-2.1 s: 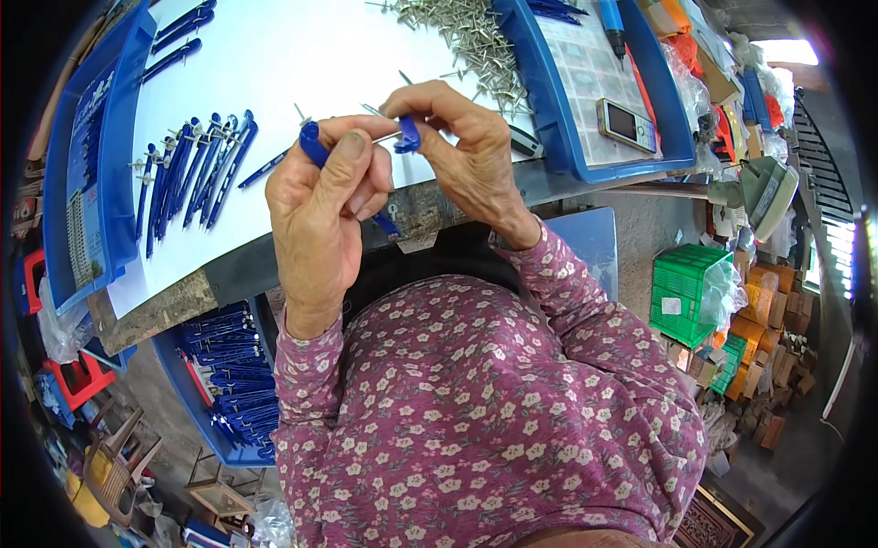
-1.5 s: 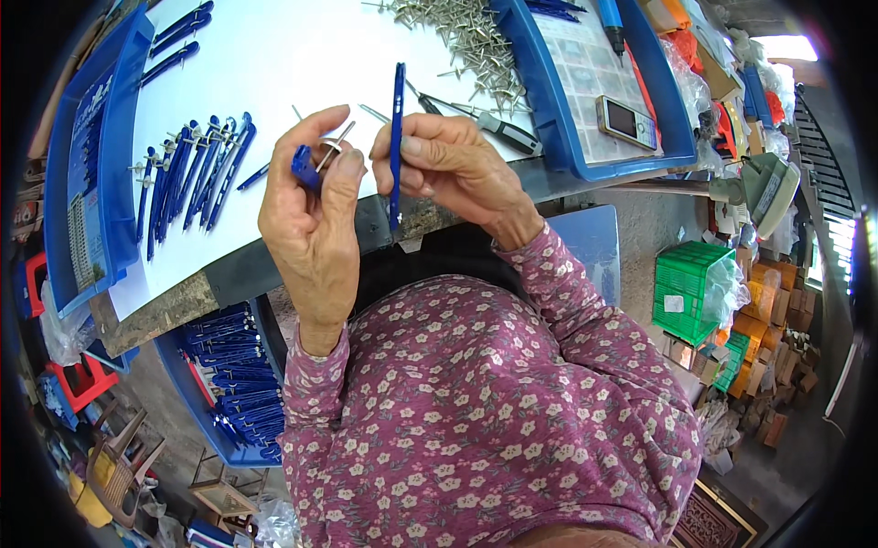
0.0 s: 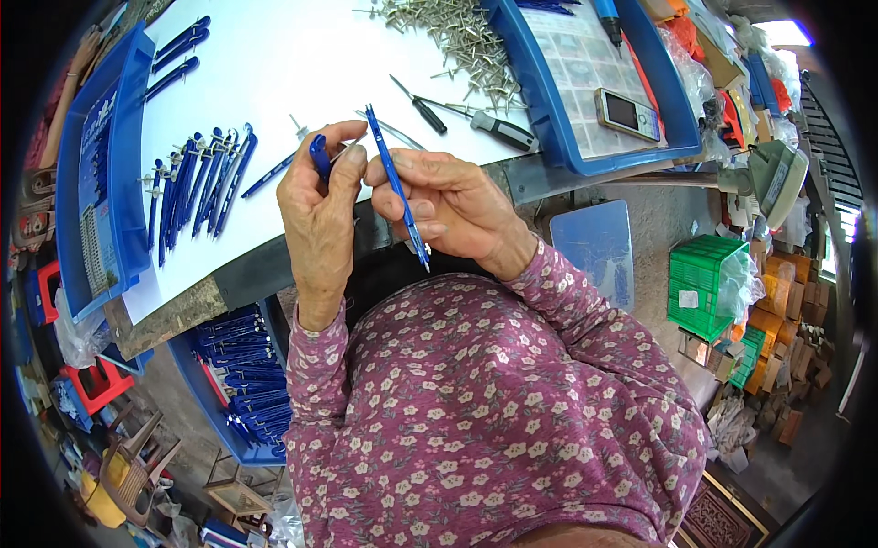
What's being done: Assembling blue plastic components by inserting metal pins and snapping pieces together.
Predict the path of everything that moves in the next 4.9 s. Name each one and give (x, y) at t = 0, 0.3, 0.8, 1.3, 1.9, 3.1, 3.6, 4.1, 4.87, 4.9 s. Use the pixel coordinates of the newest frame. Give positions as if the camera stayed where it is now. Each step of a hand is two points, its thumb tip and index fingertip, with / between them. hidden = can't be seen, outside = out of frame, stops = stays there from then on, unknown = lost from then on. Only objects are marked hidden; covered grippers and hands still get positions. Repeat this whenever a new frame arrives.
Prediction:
blue compass leg with metal thumbwheel screw: (327, 170) (322, 169) (317, 178) (340, 196) (349, 218) (336, 219) (335, 218) (340, 214) stops
blue compass leg with hooked end: (395, 185) (394, 186) (404, 177) (392, 197) (363, 194) (346, 202) (346, 201) (359, 197) stops
slim silver metal tool: (395, 132) (395, 132) (395, 132) (395, 132) (395, 132) (389, 129) (392, 152) (395, 169) stops
left hand: (357, 149)/(360, 132) (350, 149)/(354, 127) (340, 159)/(351, 141) (368, 173)/(379, 168) (336, 169)/(353, 174) (328, 176)/(345, 165) (332, 178)/(344, 163) (350, 176)/(354, 160) (365, 176)/(361, 159) (365, 176)/(360, 159)
right hand: (408, 151)/(372, 177) (409, 153)/(374, 178) (415, 158)/(387, 183) (401, 172)/(376, 198) (413, 166)/(400, 165) (411, 142)/(411, 130) (407, 170)/(391, 167) (415, 184)/(395, 171) (419, 182)/(397, 161) (418, 182)/(396, 161)

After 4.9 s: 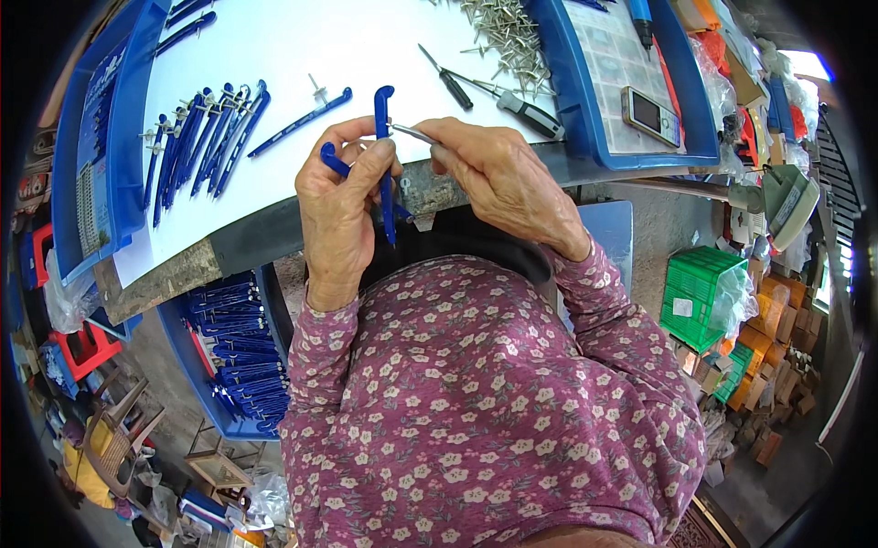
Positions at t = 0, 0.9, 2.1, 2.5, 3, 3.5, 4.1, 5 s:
blue compass leg with metal thumbwheel screw: (351, 175) (348, 175) (351, 174) (382, 217) (394, 229) (398, 222) (393, 226) (367, 196)
blue compass leg with hooked end: (384, 164) (382, 167) (385, 178) (386, 195) (381, 189) (383, 182) (381, 189) (402, 200)
slim silver metal tool: (423, 137) (409, 141) (429, 131) (446, 137) (458, 121) (447, 121) (448, 126) (454, 155)
left hand: (387, 142)/(382, 124) (382, 141)/(376, 126) (390, 147)/(392, 125) (396, 159)/(417, 147) (386, 149)/(428, 147) (384, 138)/(425, 137) (389, 149)/(427, 144) (424, 180)/(421, 160)
right hand: (443, 154)/(421, 130) (430, 165)/(406, 138) (462, 145)/(437, 125) (477, 129)/(468, 128) (470, 126)/(475, 116) (465, 122)/(471, 116) (462, 122)/(455, 118) (466, 163)/(460, 170)

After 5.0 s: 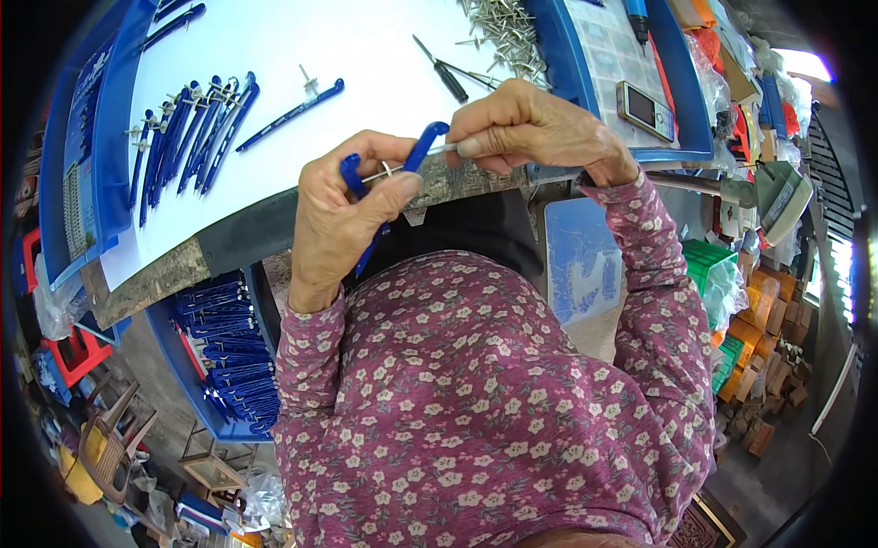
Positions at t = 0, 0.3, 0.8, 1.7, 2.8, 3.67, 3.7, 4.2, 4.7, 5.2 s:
blue compass leg with metal thumbwheel screw: (359, 190) (357, 185) (345, 174) (349, 193) (338, 177) (348, 173) (348, 173) (349, 176) stops
blue compass leg with hooked end: (397, 195) (395, 181) (381, 165) (355, 173) (429, 145) (408, 151) (409, 151) (408, 156) (405, 162) (406, 164)
slim silver metal tool: (450, 148) (435, 145) (405, 145) (385, 82) (409, 83) stops
left hand: (419, 174)/(416, 153) (416, 165)/(409, 148) (386, 144)/(380, 126) (339, 144)/(365, 129) (375, 140)/(370, 125) (386, 144)/(370, 121) (387, 145)/(370, 122) (385, 147)/(374, 125) (384, 152)/(372, 132) (380, 151)/(376, 134)
right hand: (462, 156)/(455, 163) (444, 158)/(432, 168) (410, 160)/(397, 167) (396, 89)/(393, 76) (443, 107)/(412, 113) (410, 114)/(386, 122) (411, 116)/(386, 121) (409, 119)/(387, 125) (408, 128)/(387, 129) (403, 136)/(394, 133)

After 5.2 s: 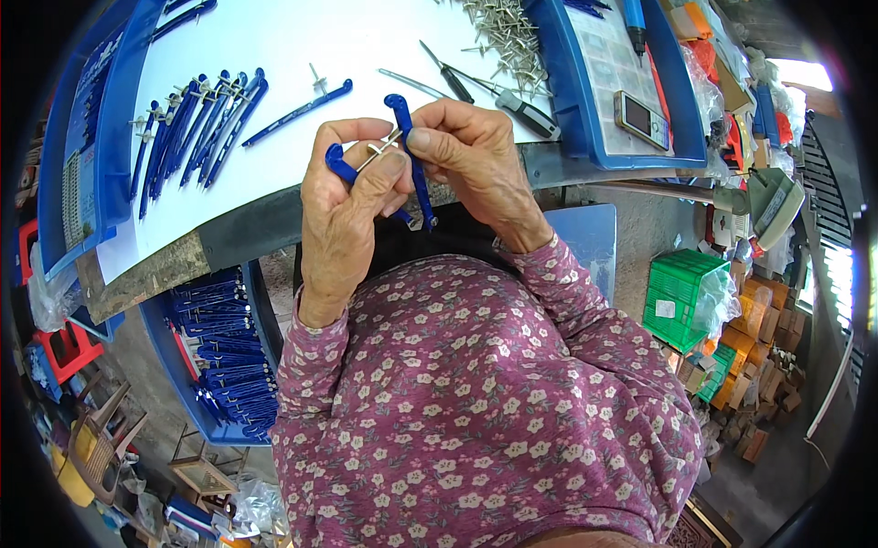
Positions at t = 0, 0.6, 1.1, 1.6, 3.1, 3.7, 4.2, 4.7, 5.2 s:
blue compass leg with metal thumbwheel screw: (355, 177) (365, 178) (368, 179) (370, 179) (365, 194) (361, 199) (355, 194) (351, 193) (347, 180)
left hand: (392, 149)/(387, 133) (393, 156)/(400, 143) (406, 154)/(407, 139) (410, 153)/(411, 140) (405, 162)/(398, 149) (401, 164)/(397, 158) (396, 159)/(398, 149) (392, 156)/(392, 148) (388, 146)/(392, 139)
right hand: (414, 136)/(404, 133) (423, 150)/(419, 135) (428, 142)/(424, 126) (440, 134)/(419, 128) (422, 150)/(412, 142) (421, 165)/(414, 151) (415, 159)/(408, 134) (411, 157)/(403, 136) (416, 152)/(405, 124)

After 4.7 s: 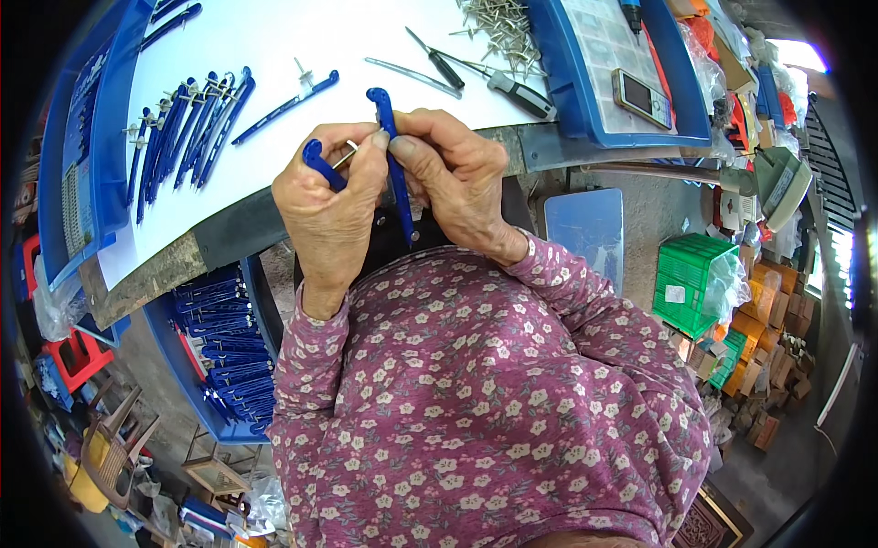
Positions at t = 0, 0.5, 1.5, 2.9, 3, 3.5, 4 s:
blue compass leg with metal thumbwheel screw: (338, 182) (332, 169) (334, 154) (344, 116) (346, 115) (340, 108) (330, 127)
blue compass leg with hooked end: (395, 162) (394, 160) (413, 179) (421, 77) (422, 74) (408, 55) (386, 97)
left hand: (377, 142)/(377, 135) (372, 132)/(376, 125) (378, 120)/(384, 124) (401, 88)/(395, 92) (401, 87)/(396, 89) (393, 80)/(394, 67) (351, 68)/(361, 60)
right hand: (397, 142)/(388, 121) (402, 137)/(388, 109) (432, 128)/(397, 102) (391, 41)/(389, 80) (392, 38)/(394, 84) (391, 24)/(403, 89) (404, 87)/(380, 42)

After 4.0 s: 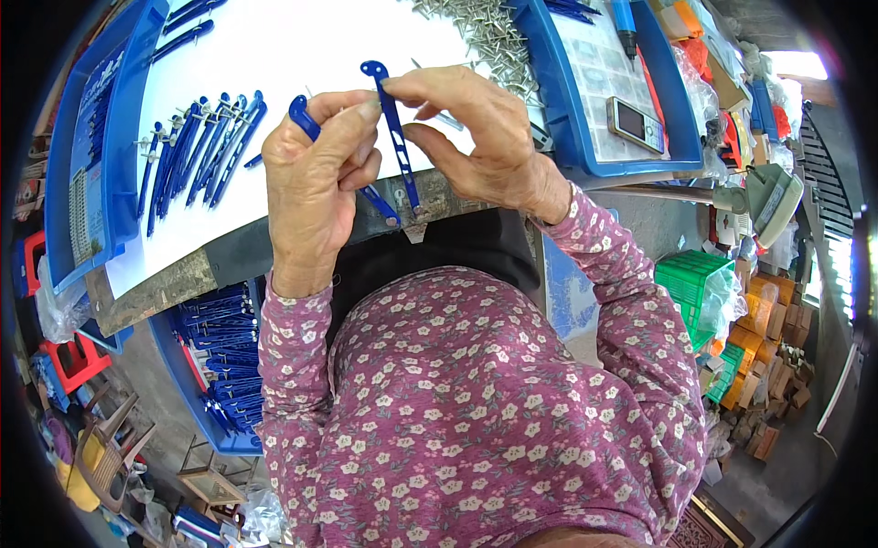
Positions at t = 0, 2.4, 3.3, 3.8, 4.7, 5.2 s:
blue compass leg with metal thumbwheel screw: (343, 162) (351, 129) (331, 117) (319, 115) (366, 139) (356, 130)
blue compass leg with hooked end: (395, 134) (421, 77) (405, 85) (397, 113) (422, 120) (424, 130)
left hand: (363, 107)/(372, 98) (398, 99)/(401, 103) (382, 91)/(382, 96) (364, 77)/(366, 79) (363, 95)/(389, 92) (374, 88)/(387, 91)
right hand: (411, 123)/(391, 84) (444, 19)/(389, 52) (428, 41)/(389, 68) (403, 127)/(396, 137) (421, 134)/(416, 141) (450, 135)/(426, 168)

